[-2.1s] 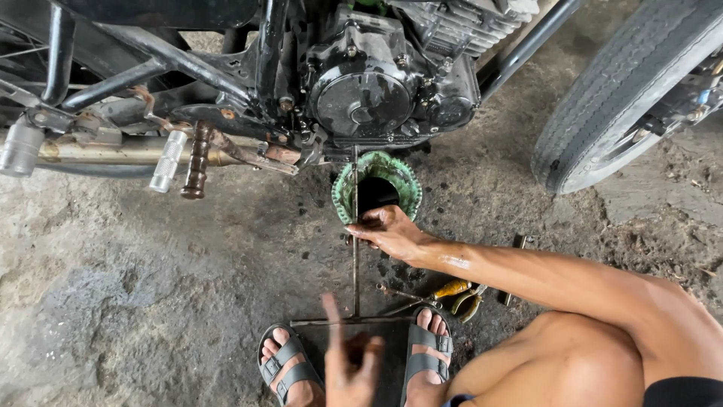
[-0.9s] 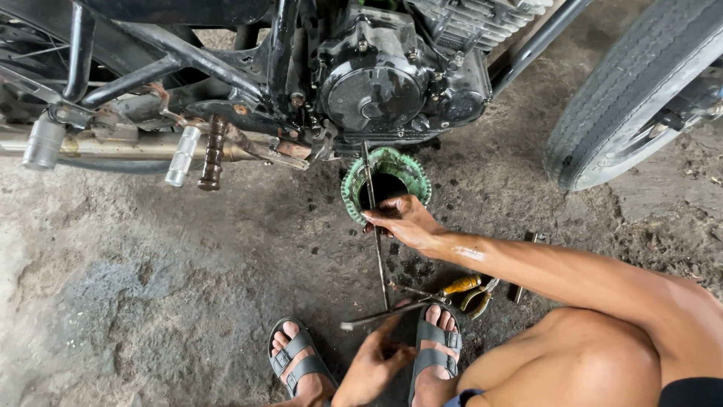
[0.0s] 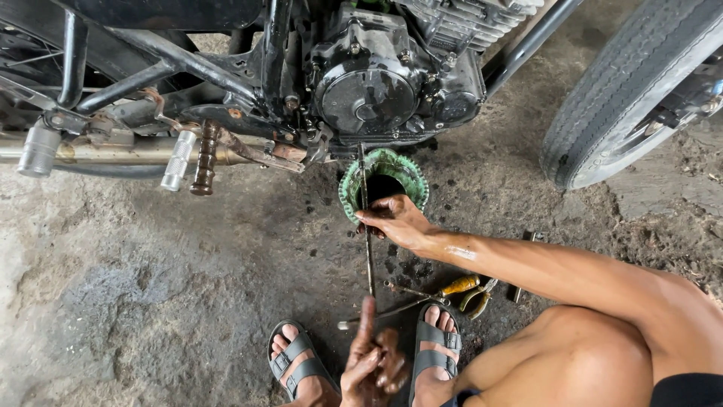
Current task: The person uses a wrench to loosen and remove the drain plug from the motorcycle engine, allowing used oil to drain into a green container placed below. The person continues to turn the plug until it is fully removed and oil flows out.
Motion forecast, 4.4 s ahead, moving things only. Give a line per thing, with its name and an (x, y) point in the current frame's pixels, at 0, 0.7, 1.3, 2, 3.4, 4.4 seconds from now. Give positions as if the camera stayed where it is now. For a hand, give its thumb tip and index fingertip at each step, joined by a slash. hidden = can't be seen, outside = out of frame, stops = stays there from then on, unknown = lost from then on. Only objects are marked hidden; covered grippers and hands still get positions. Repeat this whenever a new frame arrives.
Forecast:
metal T-handle socket wrench: (368, 249) (368, 249) (359, 266) (357, 267) (359, 269) (360, 273)
small metal drain plug: hidden hidden (348, 152) (333, 144) (341, 149) (343, 148)
left hand: (379, 355)/(371, 297) (370, 362)/(370, 296) (315, 243)/(323, 236) (338, 145)/(332, 147) (343, 154)/(337, 152) (344, 156)/(337, 152)
right hand: (358, 216)/(368, 207) (355, 215)/(362, 204) (342, 245)/(353, 247) (362, 265)/(357, 261) (357, 272)/(349, 263) (357, 272)/(349, 262)

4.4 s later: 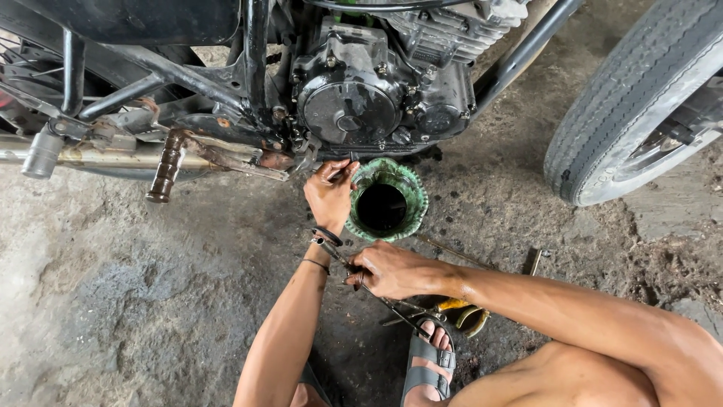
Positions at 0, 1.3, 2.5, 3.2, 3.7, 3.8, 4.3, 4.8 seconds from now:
metal T-handle socket wrench: (365, 282) (363, 278) (363, 278) (362, 280) (365, 280) (366, 278) (380, 271) (375, 276)
left hand: (355, 165)/(349, 161) (356, 165)/(352, 159) (353, 155)/(347, 157) (354, 155)/(350, 156) (352, 166)/(351, 161) (346, 191)/(350, 194) (373, 336)/(376, 341) (357, 357)/(355, 347)
right hand: (362, 280)/(355, 270) (364, 279)/(359, 269) (365, 281)/(357, 267) (367, 282)/(360, 270) (361, 280)/(359, 274) (364, 279)/(360, 276) (371, 239)/(384, 226) (368, 230)/(374, 229)

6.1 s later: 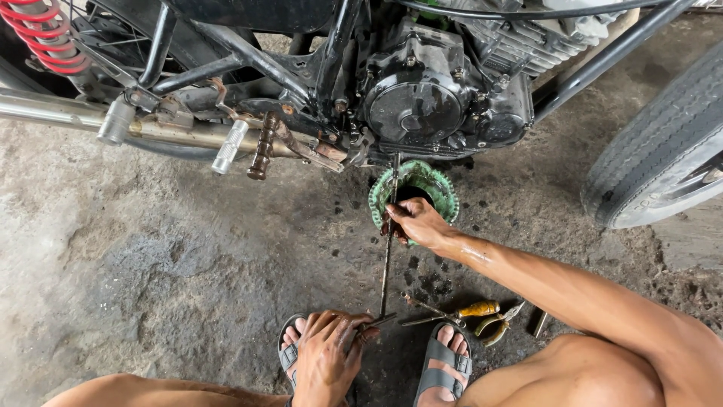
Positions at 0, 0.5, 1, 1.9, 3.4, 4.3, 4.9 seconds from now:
metal T-handle socket wrench: (387, 258) (391, 254) (391, 255) (374, 243) (392, 248) stops
left hand: (368, 332)/(370, 314) (394, 327)/(390, 312) (402, 340)/(397, 311) (370, 270)/(379, 261) (396, 279)/(405, 278) (399, 288)/(399, 281) (396, 284)/(409, 284)
right hand: (387, 210)/(388, 204) (374, 228)/(396, 214) (385, 235)/(390, 245) (390, 217)/(387, 219) (386, 230)/(392, 249) (385, 226)/(393, 237) (387, 213)/(374, 231)

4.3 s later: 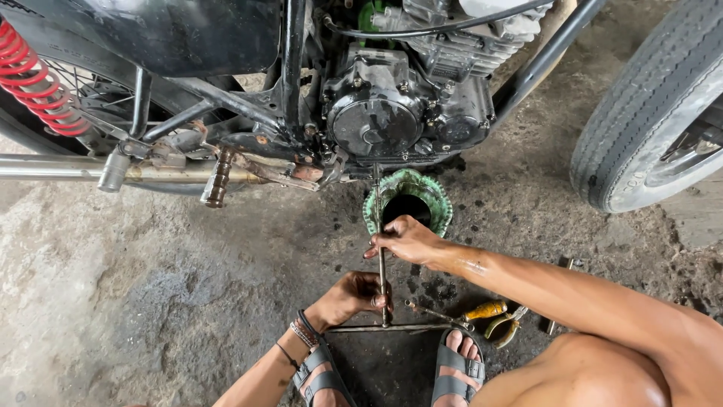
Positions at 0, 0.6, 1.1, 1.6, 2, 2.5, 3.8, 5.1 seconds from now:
right hand: (372, 241)/(383, 251) (373, 229)/(364, 247) (371, 230)/(364, 249) (373, 235)/(366, 231) (372, 239)/(372, 236) (373, 239)/(372, 229) (369, 241)/(383, 229) (369, 240)/(385, 227)

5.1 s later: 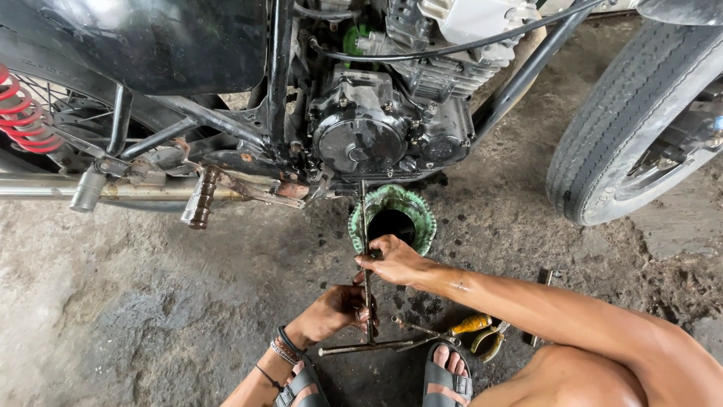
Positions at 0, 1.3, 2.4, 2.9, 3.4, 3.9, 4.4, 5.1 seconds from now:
metal T-handle socket wrench: (367, 280) (370, 274) (379, 265) (378, 258) (377, 262) (379, 260) (375, 267) (375, 266)
left hand: (374, 320)/(371, 317) (370, 321)/(376, 310) (382, 300)/(391, 296) (380, 298)/(381, 292) (380, 299)/(382, 297) (383, 295)/(397, 288) (380, 302)/(378, 300) (381, 302)/(384, 300)
right hand: (356, 259)/(371, 245) (363, 253)/(349, 266) (370, 248)/(361, 262) (367, 244)/(372, 226) (367, 251)/(357, 258) (368, 243)/(388, 209) (368, 241)/(388, 208) (365, 244)/(356, 261)

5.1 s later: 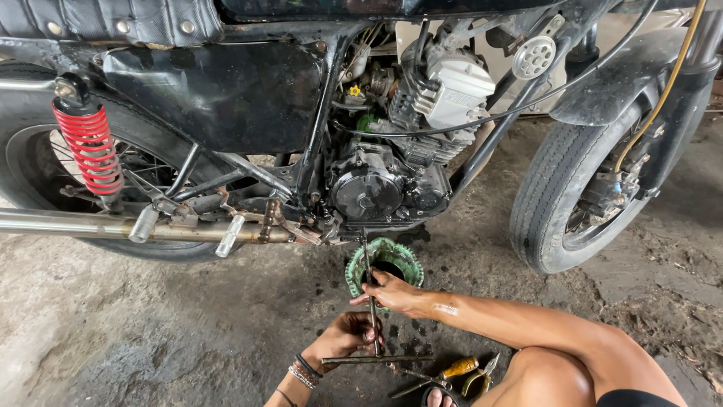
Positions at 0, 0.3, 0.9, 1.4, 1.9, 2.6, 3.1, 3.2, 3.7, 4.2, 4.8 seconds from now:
left hand: (378, 338)/(381, 337) (380, 337)/(378, 337) (373, 342)/(377, 338) (381, 333)/(385, 333) (377, 341)/(376, 335) (374, 340)/(381, 337) (377, 340)/(382, 331) (383, 339)/(392, 328) (377, 341)/(379, 328) (385, 334)/(383, 333) (374, 330)/(373, 331)
right hand: (362, 286)/(353, 303) (361, 291)/(353, 303) (362, 287)/(350, 304) (366, 285)/(378, 264) (355, 289)/(352, 303) (365, 293)/(371, 264) (367, 292)/(370, 267) (365, 290)/(351, 296) (355, 302)/(372, 258) (362, 287)/(353, 301) (361, 286)/(350, 294)

